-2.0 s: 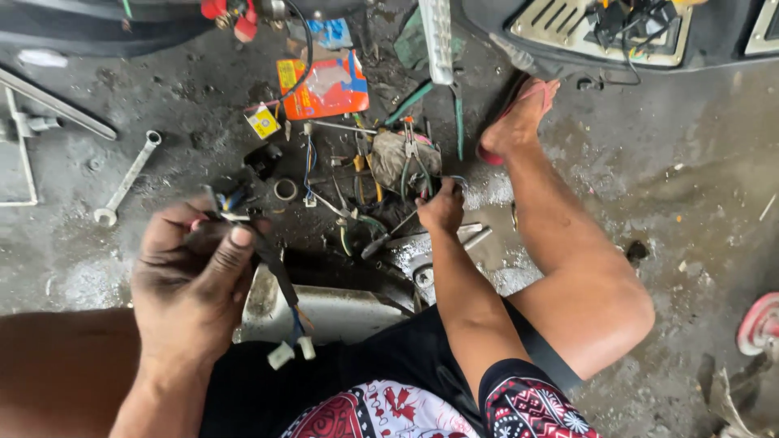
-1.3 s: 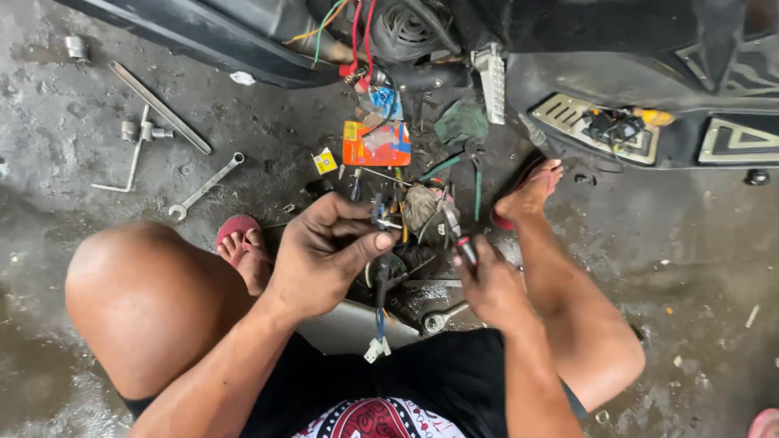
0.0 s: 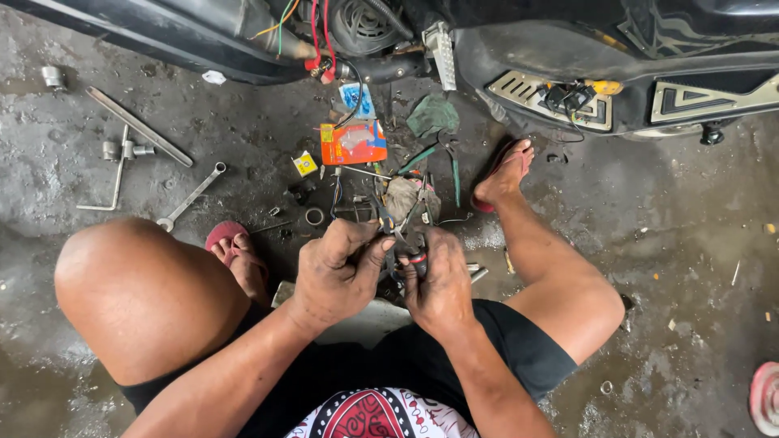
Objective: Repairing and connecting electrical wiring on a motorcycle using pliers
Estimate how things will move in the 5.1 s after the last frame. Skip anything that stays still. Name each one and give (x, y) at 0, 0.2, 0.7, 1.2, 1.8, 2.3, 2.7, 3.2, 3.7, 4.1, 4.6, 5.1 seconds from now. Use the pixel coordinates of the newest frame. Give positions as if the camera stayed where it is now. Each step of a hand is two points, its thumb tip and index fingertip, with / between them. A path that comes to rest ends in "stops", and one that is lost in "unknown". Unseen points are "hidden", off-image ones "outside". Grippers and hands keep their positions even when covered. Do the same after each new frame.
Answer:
wire harness with switch and white connectors: (389, 243) (390, 246) (389, 242) (397, 254) (403, 264) (398, 251) (396, 245) (390, 240) (374, 230) (377, 247) (400, 225) (401, 247)
red and black cutting pliers: (414, 253) (414, 250) (423, 254) (431, 258) (434, 255) (426, 248) (423, 240) (429, 240) (411, 265) (433, 261) (460, 212) (459, 218)
left hand: (380, 238)/(373, 236) (382, 235)/(374, 232) (380, 225)/(381, 202) (385, 233)/(384, 211) (385, 232)/(395, 204) (380, 222)/(378, 191) (388, 221)/(389, 221) (378, 215)/(390, 212) (356, 198)/(372, 195) (384, 217)/(382, 210) (396, 233)/(397, 223) (383, 224)/(387, 217)
right hand: (404, 255)/(417, 224) (400, 253)/(415, 232) (379, 263)/(392, 247) (397, 275)/(404, 265) (413, 293)/(409, 285) (405, 278)/(399, 266) (398, 268)/(395, 257) (396, 272)/(399, 250) (384, 288)/(382, 274) (415, 267)/(420, 258) (410, 224)/(431, 207) (411, 220)/(427, 216)

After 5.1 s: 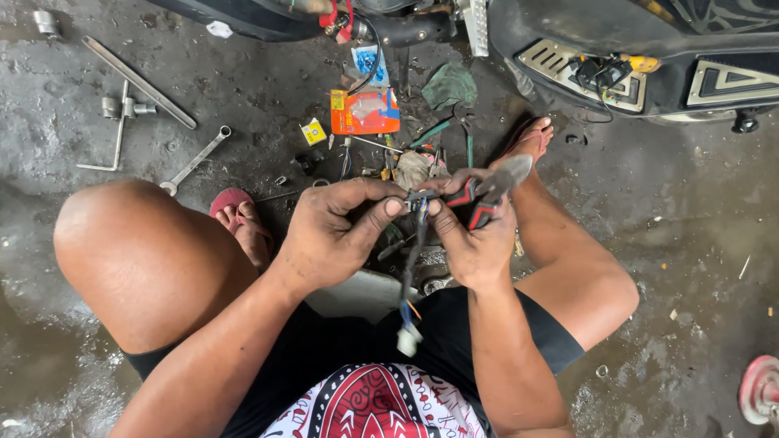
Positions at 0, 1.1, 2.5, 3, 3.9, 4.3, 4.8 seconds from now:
wire harness with switch and white connectors: (417, 225) (422, 208) (410, 201) (416, 199) (413, 204) stops
red and black cutting pliers: (481, 197) (463, 255) (433, 239) (434, 248) (470, 281) (454, 286) (442, 269)
left hand: (400, 199)/(405, 192) (406, 210)/(417, 204) (403, 218)/(406, 198) (408, 212)/(408, 194) (404, 204)/(408, 184) (401, 211)/(407, 190) (404, 210)/(411, 192)
right hand: (429, 197)/(446, 193) (445, 263)/(450, 228) (421, 264)/(432, 239) (431, 274)/(438, 249) (464, 285)/(450, 268) (441, 296)/(436, 275) (434, 289)/(439, 247)

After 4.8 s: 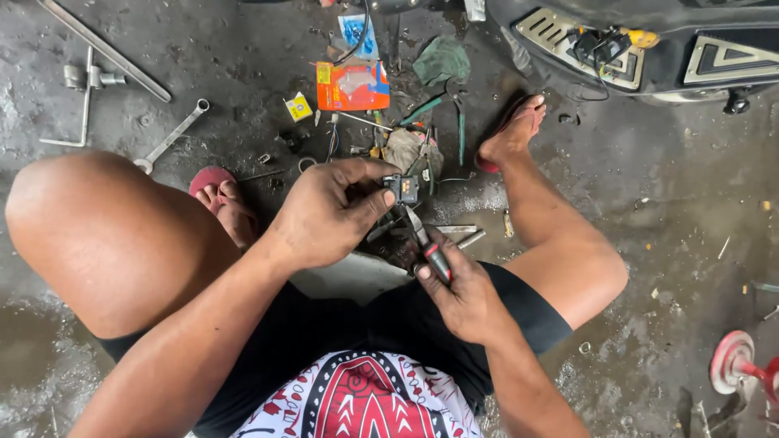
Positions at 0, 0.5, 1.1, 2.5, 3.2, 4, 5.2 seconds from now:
wire harness with switch and white connectors: (402, 189) (403, 193) (402, 198) (395, 200) (402, 196) (408, 188) (435, 204)
red and black cutting pliers: (431, 251) (429, 247) (424, 249) (412, 251) (404, 252) (437, 276) (487, 258)
left hand: (391, 190)/(399, 170) (396, 196)/(406, 177) (394, 202)/(403, 185) (386, 207)/(395, 188) (393, 209)/(403, 189) (397, 205)/(394, 185) (417, 216)/(413, 237)
right hand: (423, 271)/(428, 229) (424, 268)/(425, 238) (414, 272)/(415, 236) (393, 262)/(398, 276) (386, 267)/(395, 265) (422, 303)/(418, 265) (441, 238)/(463, 232)

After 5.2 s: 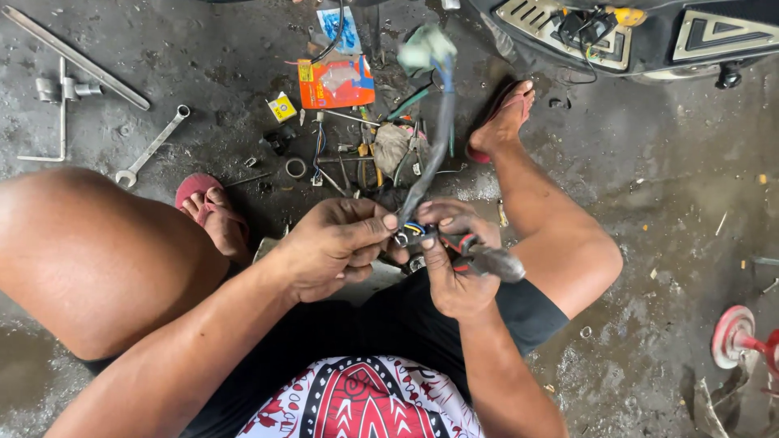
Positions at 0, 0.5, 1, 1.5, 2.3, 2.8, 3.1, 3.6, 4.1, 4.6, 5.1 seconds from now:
wire harness with switch and white connectors: (416, 201) (429, 247) (423, 258) (422, 257) (415, 248) (431, 256) (423, 263) (420, 259) (407, 242) (412, 241) (420, 237)
red and black cutting pliers: (472, 253) (420, 288) (417, 281) (421, 276) (412, 263) (426, 241) (416, 252) (519, 217) (475, 213) (480, 228) (490, 262)
left hand: (398, 214)/(397, 235) (389, 217)/(384, 242) (391, 223)/(389, 233) (390, 224)/(382, 237) (386, 216)/(390, 220) (393, 230)/(398, 232) (392, 227)/(397, 228) (389, 223)/(388, 228) (383, 206)/(385, 216) (403, 215)/(412, 213) (385, 199)/(395, 210)
right hand: (424, 236)/(446, 229) (405, 307)/(408, 270) (407, 301)/(398, 284) (413, 295)/(406, 273) (395, 255)/(402, 241) (413, 254)/(424, 238) (400, 259)/(408, 227) (474, 217)/(484, 206) (427, 220)/(440, 211) (438, 226)/(454, 221) (453, 245)/(468, 246)

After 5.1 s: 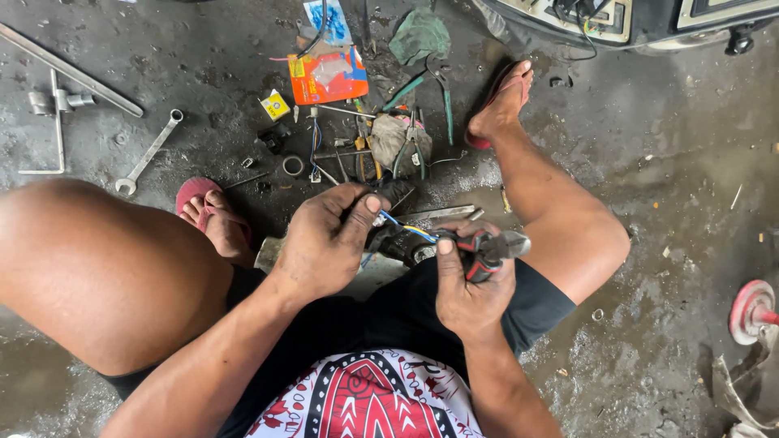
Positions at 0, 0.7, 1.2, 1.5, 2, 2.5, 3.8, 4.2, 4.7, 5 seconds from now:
wire harness with switch and white connectors: (411, 229) (423, 222) (410, 222) (409, 226) (375, 223) (423, 220) (376, 212) (380, 222) (377, 191) (378, 195)
red and black cutting pliers: (484, 251) (516, 225) (489, 229) (484, 224) (439, 240) (410, 270) (396, 225) (501, 198) (419, 219) (428, 219)
left hand: (372, 191)/(384, 202) (380, 205)/(390, 193) (401, 242)/(400, 235) (400, 246)/(402, 231) (359, 203)/(389, 214) (396, 245)/(408, 219) (373, 253)/(371, 261) (366, 226)/(365, 243) (374, 207)/(384, 222) (372, 204)/(384, 223)
right hand: (446, 235)/(461, 235) (467, 220)/(481, 216) (511, 247)/(502, 196) (504, 238)/(475, 193) (429, 253)/(425, 220) (389, 282)/(395, 312) (390, 243)/(393, 213) (464, 193)/(477, 190) (399, 235)/(417, 186) (415, 239)/(427, 192)

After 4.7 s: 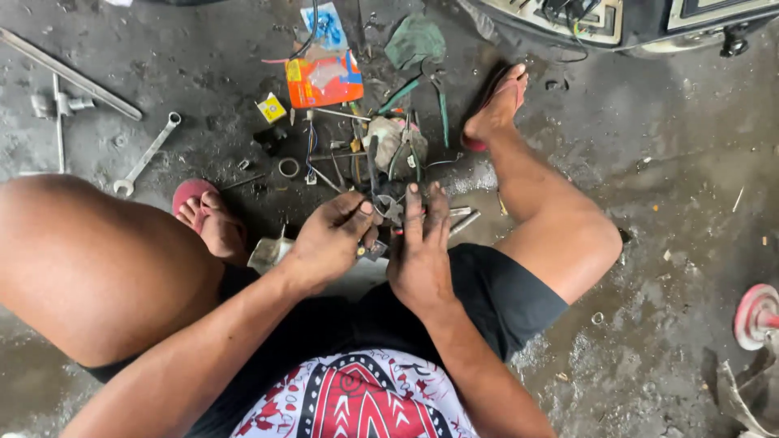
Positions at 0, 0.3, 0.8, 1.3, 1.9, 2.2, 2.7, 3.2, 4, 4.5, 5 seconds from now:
wire harness with switch and white connectors: (372, 189) (372, 192) (358, 194) (333, 214) (338, 198) (350, 210) (280, 210) (328, 174) (387, 162) (387, 146) (370, 146)
red and black cutting pliers: (414, 217) (422, 217) (404, 214) (553, 135) (393, 202) (398, 206) (597, 111) (407, 204) (477, 169) (450, 167) (435, 169)
black wire sleeve: hidden hidden hidden hidden hidden hidden (577, 73) (377, 163) hidden hidden hidden
left hand: (370, 204)/(379, 220) (367, 201)/(378, 220) (373, 219)/(378, 228) (313, 232)/(324, 258) (331, 224)/(340, 247) (339, 231)/(341, 245) (281, 242)/(296, 262) (329, 173)/(346, 183) (395, 141)/(408, 147) (387, 124)/(395, 132) (374, 122)/(369, 130)
right hand: (395, 233)/(412, 184) (411, 237)/(421, 190) (388, 226)/(405, 181) (521, 153)/(536, 145) (393, 220)/(369, 173) (404, 214)/(390, 180) (567, 123)/(588, 122) (384, 206)/(391, 198) (447, 162)/(458, 164) (429, 164)/(440, 166) (418, 163)/(426, 164)

